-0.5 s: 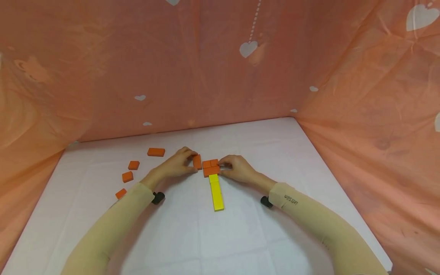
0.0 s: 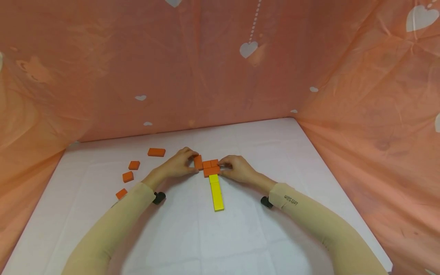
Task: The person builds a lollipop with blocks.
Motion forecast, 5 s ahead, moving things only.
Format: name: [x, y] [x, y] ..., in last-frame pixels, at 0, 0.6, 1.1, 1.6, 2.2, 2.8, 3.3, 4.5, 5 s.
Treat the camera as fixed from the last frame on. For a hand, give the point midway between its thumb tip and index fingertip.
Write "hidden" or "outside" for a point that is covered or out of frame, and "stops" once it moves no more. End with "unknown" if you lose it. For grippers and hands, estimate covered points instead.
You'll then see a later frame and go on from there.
orange rectangular block: [157, 152] [157, 152] [157, 152] [157, 152] [157, 152] [156, 152] [157, 152] [189, 143] [214, 148]
left hand: [196, 164] [196, 163] [195, 164] [195, 164] [179, 150] [153, 152] [155, 152] [187, 142] [212, 148]
right hand: [216, 169] [216, 169] [215, 169] [215, 169] [215, 169] [215, 169] [215, 169] [217, 168] [225, 163]

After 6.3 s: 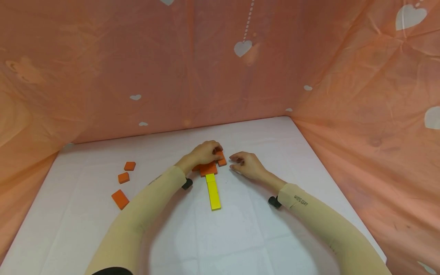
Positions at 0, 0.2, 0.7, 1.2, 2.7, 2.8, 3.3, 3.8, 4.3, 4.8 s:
left hand: [220, 154] [220, 154] [218, 152] [199, 153] [192, 164] [192, 164] [176, 158] [131, 161] [129, 166] [130, 166]
right hand: [228, 163] [226, 163] [221, 163] stops

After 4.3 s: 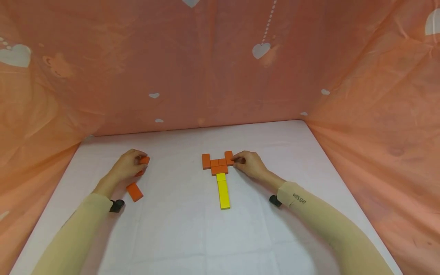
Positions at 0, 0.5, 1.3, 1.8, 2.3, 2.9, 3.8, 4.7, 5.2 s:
small orange square block: [144, 160] [146, 159] [174, 147] [202, 145] [213, 150] [214, 153] stops
left hand: [144, 161] [145, 160] [172, 148] [200, 146] [213, 150] stops

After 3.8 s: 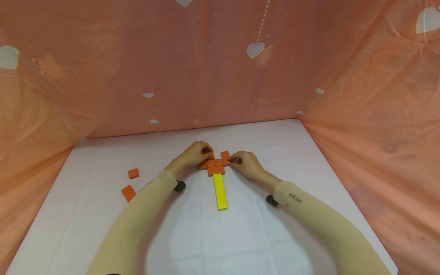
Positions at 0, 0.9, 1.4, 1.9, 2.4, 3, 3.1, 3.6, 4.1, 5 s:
small orange square block: [133, 173] [133, 173] [133, 173] [133, 173] [133, 173] [133, 173] [133, 173] [133, 173] [135, 172] [171, 154]
left hand: [210, 154] [210, 155] [209, 153] [188, 151] [150, 162] [127, 174] [127, 175] [129, 174] [131, 173] [167, 154]

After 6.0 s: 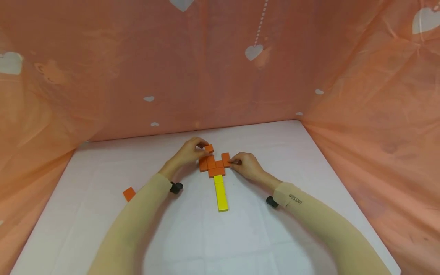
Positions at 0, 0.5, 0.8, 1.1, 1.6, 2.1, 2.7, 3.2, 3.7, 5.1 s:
small orange square block: [209, 149] [215, 151] [216, 152] [216, 152] [217, 153] [218, 154] [218, 156] stops
left hand: [206, 149] [213, 150] [213, 150] [213, 150] [215, 150] [215, 150] [216, 154] [216, 155] [216, 156] [134, 177]

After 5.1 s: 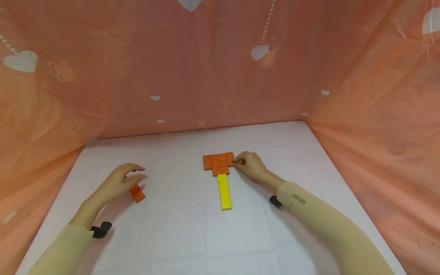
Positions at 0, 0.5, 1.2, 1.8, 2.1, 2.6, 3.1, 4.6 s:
orange rectangular block: [137, 193] [137, 193] [142, 184] [176, 157] [191, 148] [211, 145] [218, 149] [218, 151]
left hand: [140, 174] [132, 189] [136, 184] [169, 159] [186, 150] [206, 146] [213, 148] [212, 149]

